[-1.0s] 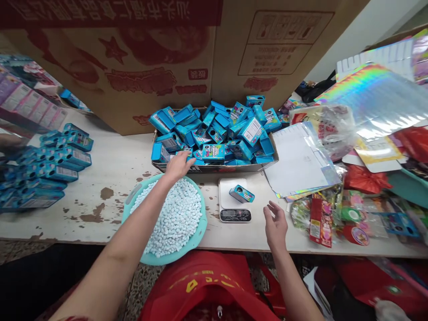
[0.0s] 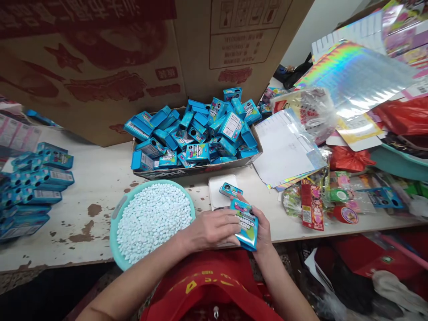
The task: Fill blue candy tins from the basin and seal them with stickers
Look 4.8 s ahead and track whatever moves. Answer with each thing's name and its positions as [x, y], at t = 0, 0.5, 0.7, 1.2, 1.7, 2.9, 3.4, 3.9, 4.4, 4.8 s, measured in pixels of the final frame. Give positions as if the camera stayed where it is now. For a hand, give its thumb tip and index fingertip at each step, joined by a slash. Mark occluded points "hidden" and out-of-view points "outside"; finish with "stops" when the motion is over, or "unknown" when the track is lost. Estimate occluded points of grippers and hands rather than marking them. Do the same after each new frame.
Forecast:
blue candy tin: [231, 191] [204, 181] [111, 176] [116, 168] [110, 172] stops
blue candy tin: [245, 225] [242, 232] [228, 241] [203, 228] [210, 229] [148, 231] [149, 231] [153, 229] [154, 226] [164, 233]
left hand: [228, 223]/[238, 218] [201, 189]/[197, 177] [114, 179]/[102, 173] [116, 171]/[102, 165] [160, 207]/[155, 202] [111, 213]/[118, 217] [121, 206]/[123, 207] [124, 205]/[129, 208] [129, 205]/[134, 205] [142, 193]/[146, 194]
right hand: [253, 206]/[238, 196] [246, 215]/[237, 215] [233, 219]/[225, 219] [203, 227]/[204, 209] [219, 201]/[197, 199] [142, 237]/[145, 224] [142, 236]/[145, 223] [147, 235]/[149, 222] [148, 232]/[149, 221] [158, 237]/[162, 222]

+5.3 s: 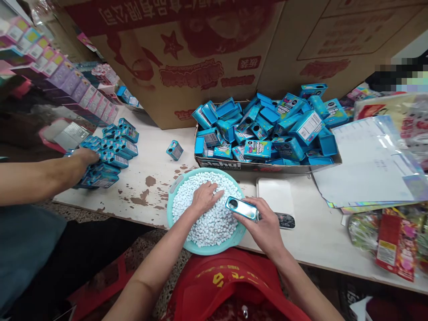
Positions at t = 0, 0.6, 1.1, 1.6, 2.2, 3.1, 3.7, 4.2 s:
blue candy tin: [242, 209] [224, 206] [220, 207] [219, 203] [221, 210] [236, 208] [217, 209] [220, 213]
left hand: [221, 191]/[218, 192] [198, 180]/[201, 184] [202, 177]/[203, 184] [202, 176]/[203, 182] [208, 176]/[209, 181] [217, 190]/[214, 195] [194, 178]/[198, 190] [196, 179]/[197, 192]
right hand: [236, 212]/[241, 201] [217, 210]/[220, 199] [212, 209]/[214, 199] [211, 207]/[214, 197] [214, 208]/[216, 197] [233, 211]/[237, 200] [213, 212]/[214, 203] [217, 215]/[220, 205]

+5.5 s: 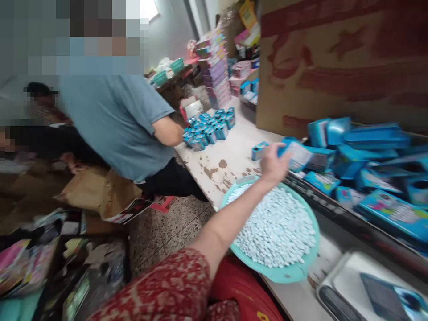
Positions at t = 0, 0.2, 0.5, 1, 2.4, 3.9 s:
blue candy tin: [295, 155] [309, 218] [333, 307] [309, 295] [282, 216] [300, 228]
left hand: [288, 153]/[286, 149] [294, 200]/[293, 196] [300, 238]/[296, 240] [286, 212]/[276, 202] [289, 188]/[286, 197] [307, 192]/[300, 194]

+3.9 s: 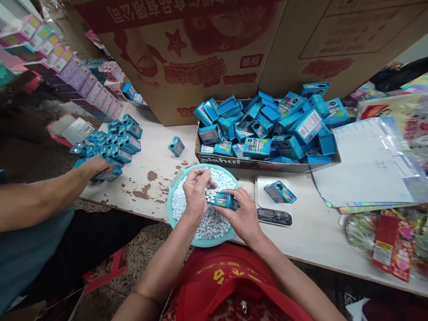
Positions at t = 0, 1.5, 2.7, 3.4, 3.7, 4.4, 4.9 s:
blue candy tin: [220, 199] [232, 202] [218, 201] stops
left hand: [209, 171]/[207, 175] [206, 169]/[207, 170] [198, 174]/[196, 178] [203, 169]/[199, 172] [205, 166]/[202, 174] [206, 168]/[203, 176] [211, 168]/[206, 177]
right hand: [215, 205]/[221, 194] [230, 207]/[235, 194] [213, 204]/[216, 194] [215, 202]/[218, 192] [217, 202]/[221, 192] stops

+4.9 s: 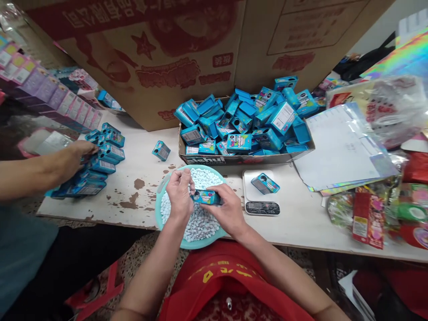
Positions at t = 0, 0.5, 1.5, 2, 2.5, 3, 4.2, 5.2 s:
blue candy tin: [265, 184] [265, 184] [265, 182] [210, 193] [212, 192] [265, 181] stops
blue candy tin: [205, 197] [225, 204] [311, 216] stops
left hand: [189, 168]/[186, 178] [186, 165]/[184, 175] [198, 177]/[196, 185] [189, 170]/[201, 174] unknown
right hand: [202, 202]/[205, 191] [227, 212]/[235, 198] [264, 184]/[273, 181] [209, 195]/[206, 184] [208, 198]/[211, 186] [265, 186]/[274, 181] [327, 235]/[332, 232] [342, 225]/[344, 223]

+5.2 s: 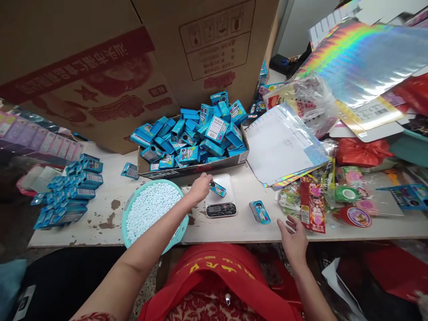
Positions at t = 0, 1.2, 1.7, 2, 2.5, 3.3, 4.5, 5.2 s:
blue candy tin: [217, 188] [217, 188] [219, 189] [201, 186] [187, 212] [163, 212] hidden [120, 185]
blue candy tin: [259, 212] [261, 212] [251, 208] [230, 193] [215, 187] [215, 187] [215, 187] [207, 187]
left hand: [208, 187]/[213, 184] [203, 186]/[203, 188] [209, 190]/[213, 190] [191, 189]/[194, 188] [170, 207]/[177, 207] [156, 203]/[158, 205] unknown
right hand: [279, 219]/[287, 216] [253, 211]/[263, 208] [245, 207]/[254, 203] [222, 193]/[230, 187] [184, 218]/[191, 208] [166, 217]/[172, 206] [224, 203]/[228, 200] [198, 190]/[207, 183]

